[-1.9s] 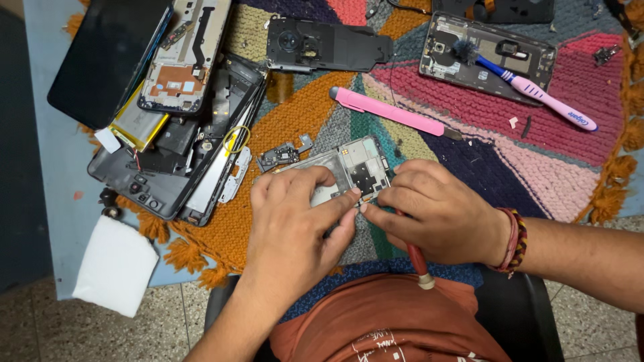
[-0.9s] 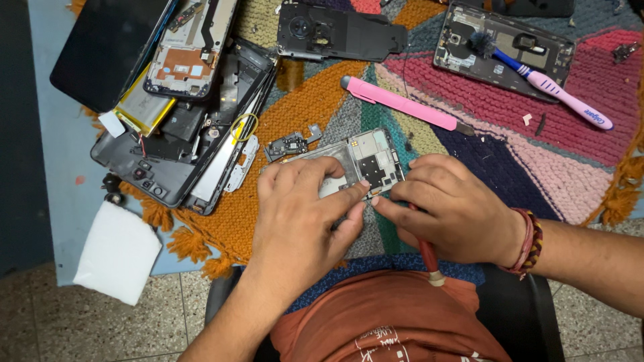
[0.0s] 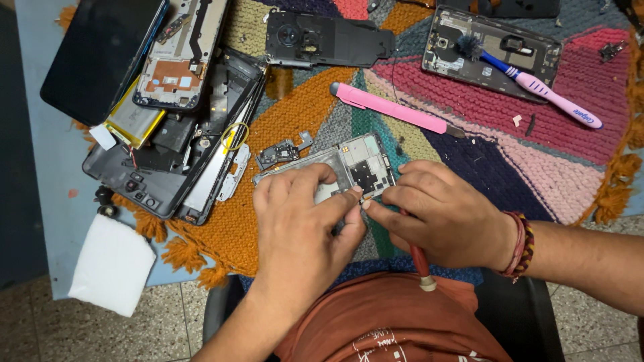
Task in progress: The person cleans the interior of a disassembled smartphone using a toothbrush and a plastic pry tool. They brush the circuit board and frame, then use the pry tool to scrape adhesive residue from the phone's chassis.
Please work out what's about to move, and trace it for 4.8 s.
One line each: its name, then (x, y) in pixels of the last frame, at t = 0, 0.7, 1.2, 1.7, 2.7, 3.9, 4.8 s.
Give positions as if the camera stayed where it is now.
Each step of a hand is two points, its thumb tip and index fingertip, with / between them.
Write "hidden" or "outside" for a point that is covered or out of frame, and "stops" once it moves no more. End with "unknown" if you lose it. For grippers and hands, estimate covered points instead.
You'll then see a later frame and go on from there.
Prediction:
red screwdriver: (415, 247) (415, 247) (417, 249) (418, 248) (417, 249) (524, 209) (510, 205)
left hand: (357, 216)/(355, 194) (357, 216)/(355, 199) (360, 215)/(356, 190) (361, 213)/(354, 129) (363, 212)/(344, 134) (344, 246)/(349, 213) (443, 175)/(444, 154)
right hand: (393, 233)/(369, 210) (396, 235)/(372, 211) (395, 235)/(375, 212) (395, 236)/(378, 212) (395, 237)/(379, 214) (484, 184)/(489, 163) (480, 189)/(489, 171)

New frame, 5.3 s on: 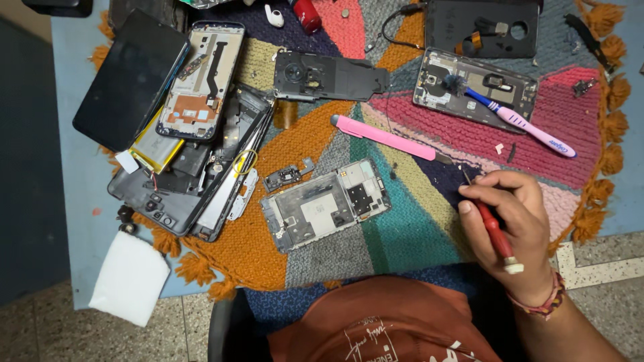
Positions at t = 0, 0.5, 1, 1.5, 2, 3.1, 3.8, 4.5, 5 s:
red screwdriver: (490, 221) (487, 217) (485, 219) (486, 222) (485, 222) (503, 213) (480, 194) (455, 217) (406, 215)
left hand: (467, 195)/(461, 186) (445, 291)/(461, 278) (452, 334)/(477, 310) (343, 243)/(323, 190) (349, 242)/(328, 164) (344, 242)/(320, 169) (359, 240)/(336, 181) (355, 234)/(336, 180) (355, 232)/(340, 179)
right hand: (462, 206)/(466, 191) (460, 203)/(463, 188) (458, 204)/(462, 189) (458, 205)/(461, 191) (457, 207)/(458, 191) (475, 198)/(480, 185) (461, 184)/(459, 188) (432, 216)/(442, 210) (389, 218)/(399, 207)

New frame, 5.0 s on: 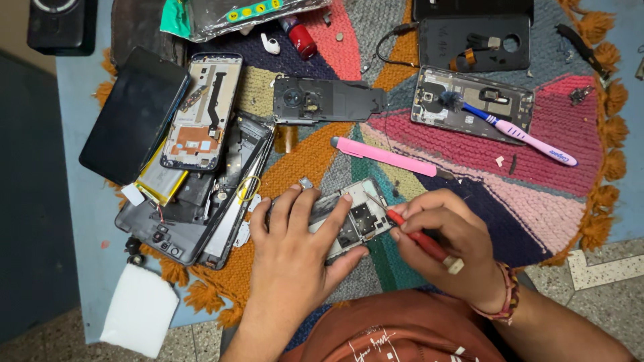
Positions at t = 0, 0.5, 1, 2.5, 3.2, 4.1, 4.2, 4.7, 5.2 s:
silver phone chassis: (334, 223) (333, 223) (332, 222) (329, 221) (332, 221) (332, 220) (332, 220) (341, 224) (366, 223)
red screwdriver: (413, 232) (410, 233) (403, 234) (390, 239) (391, 237) (391, 238) (391, 237) (426, 245) (511, 215)
left hand: (363, 251)/(345, 200) (363, 251)/(344, 201) (362, 251)/(342, 200) (364, 248)/(341, 198) (366, 249)/(340, 198) (361, 255)/(341, 197) (361, 255)/(341, 196) (368, 259)/(350, 201) (390, 257)/(374, 204)
right hand: (395, 236)/(405, 225) (393, 236)/(401, 226) (389, 240)/(394, 229) (380, 251)/(383, 239) (382, 251)/(384, 239) (381, 250)/(386, 238) (381, 250)/(386, 237) (408, 247)/(410, 237) (530, 202)/(500, 210)

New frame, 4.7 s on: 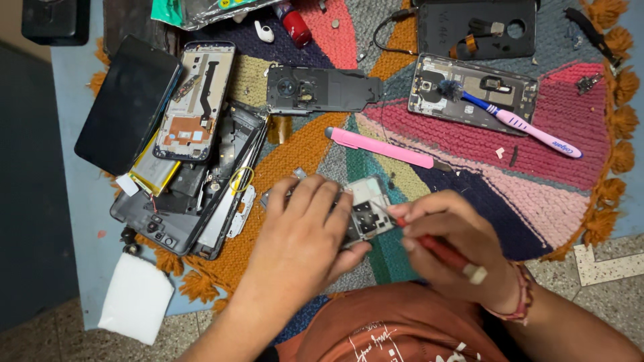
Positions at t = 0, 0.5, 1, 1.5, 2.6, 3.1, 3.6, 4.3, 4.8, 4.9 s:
silver phone chassis: (336, 217) (362, 216) stops
red screwdriver: (424, 239) (515, 209) (486, 184) hidden (457, 152) stops
pink utility knife: (384, 149) (384, 149) (384, 149) (385, 146) (488, 184) (471, 209) (469, 210) stops
left hand: (364, 252)/(346, 193) (387, 250)/(371, 197) (387, 251)/(370, 197) (386, 247)/(369, 195) (385, 248)/(369, 197) (387, 249)/(372, 197) stops
right hand: (405, 241)/(408, 231) (536, 196)/(503, 204) (468, 190)/(487, 170) (409, 174)/(415, 146) (459, 194)/(463, 179) (416, 208)/(433, 197) (415, 213)/(431, 202) stops

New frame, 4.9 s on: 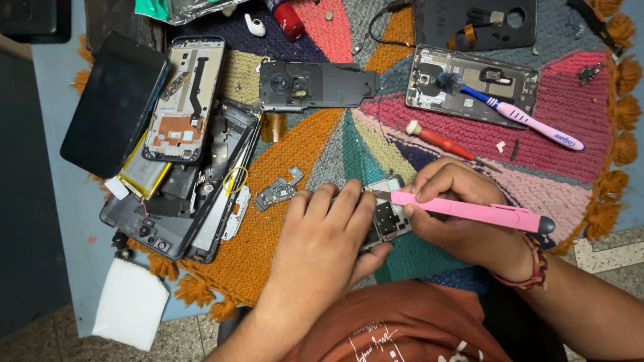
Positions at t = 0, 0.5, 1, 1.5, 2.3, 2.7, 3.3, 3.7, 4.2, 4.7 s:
pink utility knife: (463, 209) (462, 209) (462, 210) (463, 208) (461, 209) (462, 208) (460, 209) (477, 217) (481, 271) (489, 266)
left hand: (383, 250)/(366, 196) (384, 252)/(369, 199) (385, 253)/(370, 197) (380, 257)/(360, 181) (380, 251)/(359, 180) (381, 251)/(359, 182) (376, 253)/(367, 196) (377, 255)/(367, 196) (369, 255)/(365, 195) (378, 250)/(367, 197)
right hand: (406, 209)/(424, 200) (406, 209)/(425, 198) (406, 209)/(424, 198) (405, 207)/(425, 200) (404, 208)/(423, 197) (405, 208)/(423, 197) (403, 208)/(420, 199) (417, 212)/(432, 204) (425, 264)/(436, 256) (431, 259)/(443, 251)

